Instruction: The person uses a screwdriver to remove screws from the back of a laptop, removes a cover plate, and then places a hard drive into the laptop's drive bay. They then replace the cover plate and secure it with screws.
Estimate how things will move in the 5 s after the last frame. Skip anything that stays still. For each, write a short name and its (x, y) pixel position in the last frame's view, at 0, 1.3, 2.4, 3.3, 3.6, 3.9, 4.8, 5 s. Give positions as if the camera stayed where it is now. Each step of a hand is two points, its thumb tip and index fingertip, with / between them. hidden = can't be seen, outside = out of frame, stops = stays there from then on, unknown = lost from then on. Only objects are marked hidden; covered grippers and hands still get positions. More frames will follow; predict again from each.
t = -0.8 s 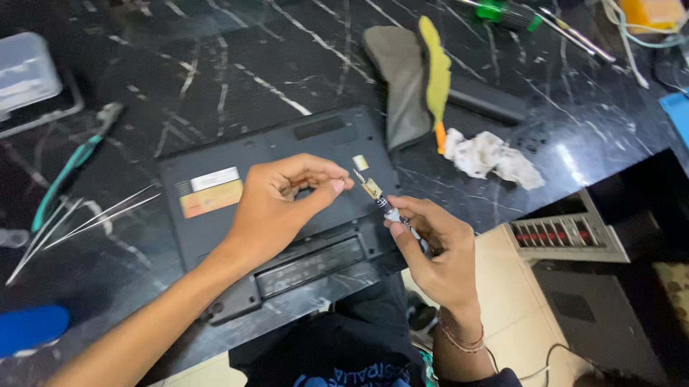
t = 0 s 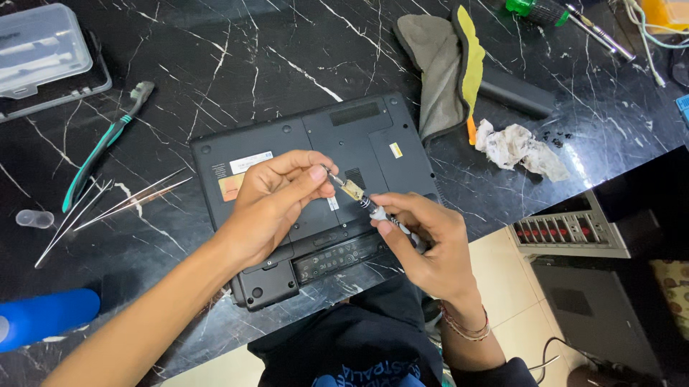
black and grey precision screwdriver: (381, 216) (374, 210) (375, 208) (386, 199) (399, 172) (399, 145) (331, 76) (327, 81)
tiny screw: (327, 171) (322, 169) (322, 167) (325, 157) (340, 125) (318, 147) (292, 113) (293, 111)
left hand: (320, 170)/(332, 163) (314, 167)/(328, 162) (322, 173)/(329, 165) (300, 148)/(311, 128) (261, 119)/(279, 105) (264, 104)/(296, 100) (270, 66)/(326, 91) (272, 69)/(330, 101)
right hand: (383, 222)/(371, 199) (383, 216)/(366, 198) (379, 214)/(365, 197) (400, 211)/(381, 186) (413, 194)/(410, 163) (397, 150)/(428, 121) (321, 89)/(324, 66) (319, 88)/(323, 75)

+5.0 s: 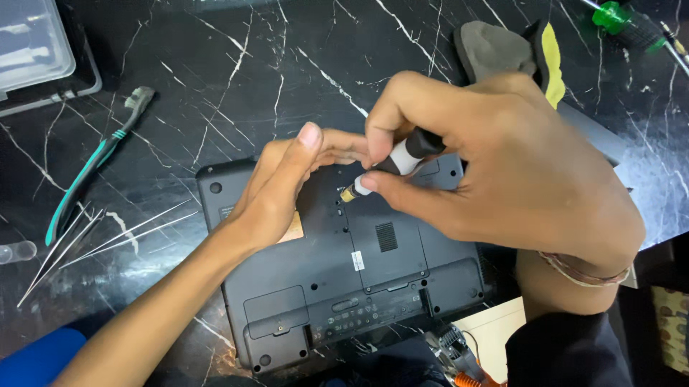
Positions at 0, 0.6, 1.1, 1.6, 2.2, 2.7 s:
black and grey precision screwdriver: (388, 167) (380, 177) (370, 178) (373, 182) (367, 194) (363, 199)
left hand: (312, 128)/(376, 151) (313, 131)/(371, 155) (314, 137)/(371, 166) (344, 231)/(341, 176) (332, 206)/(374, 183) (328, 207)/(375, 185)
right hand: (374, 170)/(386, 162) (366, 189)/(379, 177) (352, 196)/(371, 169) (334, 193)/(396, 165) (356, 203)/(365, 189) (358, 201)/(364, 194)

